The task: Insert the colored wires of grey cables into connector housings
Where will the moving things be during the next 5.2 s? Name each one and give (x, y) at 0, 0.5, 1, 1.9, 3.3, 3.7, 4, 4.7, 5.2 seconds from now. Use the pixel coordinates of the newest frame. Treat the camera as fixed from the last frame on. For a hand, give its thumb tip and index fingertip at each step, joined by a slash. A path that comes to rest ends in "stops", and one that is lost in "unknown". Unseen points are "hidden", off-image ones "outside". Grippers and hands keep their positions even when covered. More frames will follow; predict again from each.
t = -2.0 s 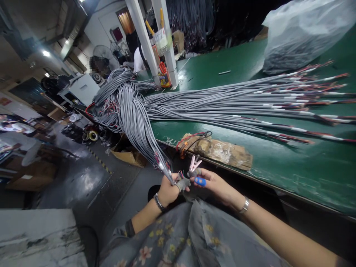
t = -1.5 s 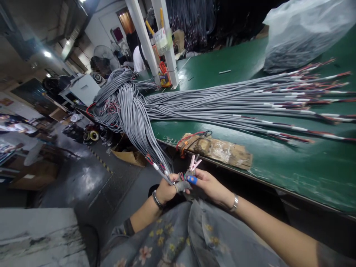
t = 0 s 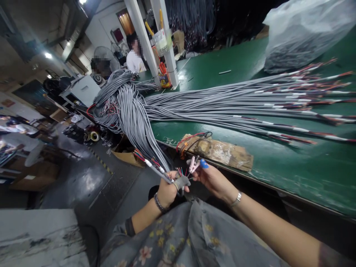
grey cable ends with colored wires: (164, 177) (169, 173) (164, 180) (168, 181) (167, 179) (166, 177) (169, 178) (176, 184) (166, 178)
left hand: (189, 176)/(187, 184) (194, 176)/(190, 185) (189, 177)/(188, 186) (190, 177)/(190, 187) (192, 183)/(189, 190) (192, 176)/(191, 183) (192, 176)/(191, 185) (197, 186)/(190, 193) (192, 177)/(190, 186)
right hand: (199, 160)/(190, 167) (200, 159)/(189, 164) (196, 160)/(191, 166) (201, 162)/(189, 169) (192, 175)/(191, 177) (200, 161)/(194, 171) (200, 159)/(192, 163) (189, 180)/(190, 181) (200, 160)/(194, 170)

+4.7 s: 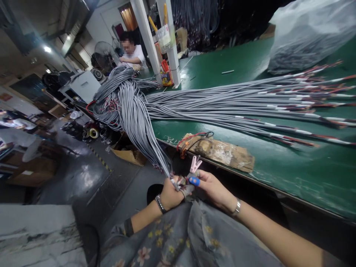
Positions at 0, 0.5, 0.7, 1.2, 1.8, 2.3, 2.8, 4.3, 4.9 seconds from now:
grey cable ends with colored wires: (175, 183) (166, 177) (169, 176) (170, 178) (185, 186) (165, 201) (138, 188) (172, 185) (185, 187)
left hand: (197, 186)/(190, 192) (192, 176)/(189, 185) (194, 175)/(191, 184) (194, 179)/(190, 189) (195, 189)/(195, 184) (181, 190)/(185, 185) (145, 176)/(149, 175) (189, 191)/(185, 201) (192, 190)/(187, 195)
right hand: (189, 180)/(190, 181) (201, 159)/(195, 170) (202, 157)/(192, 166) (205, 157)/(194, 163) (190, 194)/(189, 193) (198, 191)/(196, 192) (201, 190)/(199, 190) (190, 185)/(188, 188) (186, 184)/(192, 186)

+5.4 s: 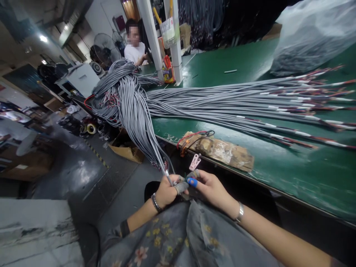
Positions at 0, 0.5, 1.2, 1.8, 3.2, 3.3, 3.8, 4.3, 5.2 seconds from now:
grey cable ends with colored wires: (170, 179) (166, 175) (168, 179) (167, 168) (169, 171) (169, 169) (170, 171) (168, 173) (166, 177)
left hand: (191, 183)/(187, 193) (187, 173)/(185, 183) (189, 181)/(186, 193) (187, 177)/(184, 184) (194, 176)/(187, 188) (193, 174)/(187, 187) (193, 175)/(187, 189) (191, 173)/(188, 186) (187, 177)/(186, 188)
right hand: (185, 180)/(190, 183) (187, 178)/(191, 180) (184, 179)/(187, 180) (197, 158)/(192, 167) (199, 155)/(189, 163) (199, 154)/(188, 163) (203, 151)/(190, 161) (199, 158)/(197, 167) (198, 156)/(188, 160)

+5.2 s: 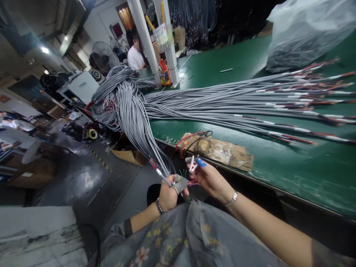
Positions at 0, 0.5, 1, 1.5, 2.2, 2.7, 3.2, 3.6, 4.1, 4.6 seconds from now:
grey cable ends with colored wires: (166, 180) (170, 177) (170, 184) (177, 182) (169, 183) (163, 178) (166, 177) (170, 175) (168, 181) (170, 175)
left hand: (187, 179)/(186, 191) (189, 174)/(188, 186) (190, 180)/(188, 193) (193, 188)/(187, 196) (189, 185)/(185, 196) (181, 174)/(184, 184) (187, 177)/(188, 187) (191, 177)/(190, 190) (191, 180)/(189, 194) (191, 176)/(189, 189)
right hand: (197, 158)/(187, 162) (200, 158)/(188, 162) (194, 172)/(190, 176) (192, 184)/(189, 183) (182, 181)/(186, 182) (184, 179)/(188, 182) (203, 162)/(193, 169) (199, 160)/(189, 162) stops

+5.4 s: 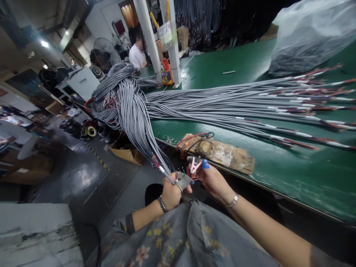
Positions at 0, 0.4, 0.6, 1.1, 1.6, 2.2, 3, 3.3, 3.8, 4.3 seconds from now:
left hand: (189, 175)/(188, 186) (190, 176)/(188, 189) (188, 179)/(187, 193) (187, 177)/(187, 187) (189, 176)/(189, 185) (189, 178)/(187, 191) (191, 179)/(187, 191) (190, 179)/(188, 191) (183, 178)/(184, 189) (183, 178)/(184, 187)
right hand: (202, 160)/(191, 167) (201, 158)/(190, 161) (203, 158)/(191, 163) (201, 159)/(193, 165) (202, 159)/(198, 170) (203, 159)/(191, 165) (198, 177)/(192, 177) (186, 178)/(189, 180) (181, 176)/(184, 180) (192, 171)/(189, 175)

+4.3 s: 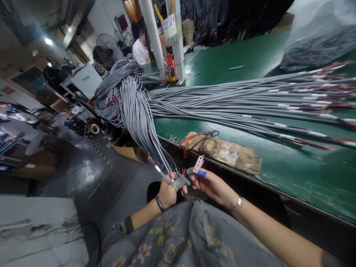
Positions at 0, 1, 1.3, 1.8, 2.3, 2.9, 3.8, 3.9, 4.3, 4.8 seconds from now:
grey cable ends with colored wires: (165, 177) (172, 169) (168, 175) (171, 171) (172, 173) (172, 177) stops
left hand: (186, 176)/(187, 185) (196, 179)/(193, 187) (193, 182)/(190, 190) (195, 177)/(193, 186) (194, 177)/(193, 186) (196, 179)/(192, 191) (194, 176)/(194, 185) stops
right hand: (196, 169)/(192, 173) (205, 158)/(192, 161) stops

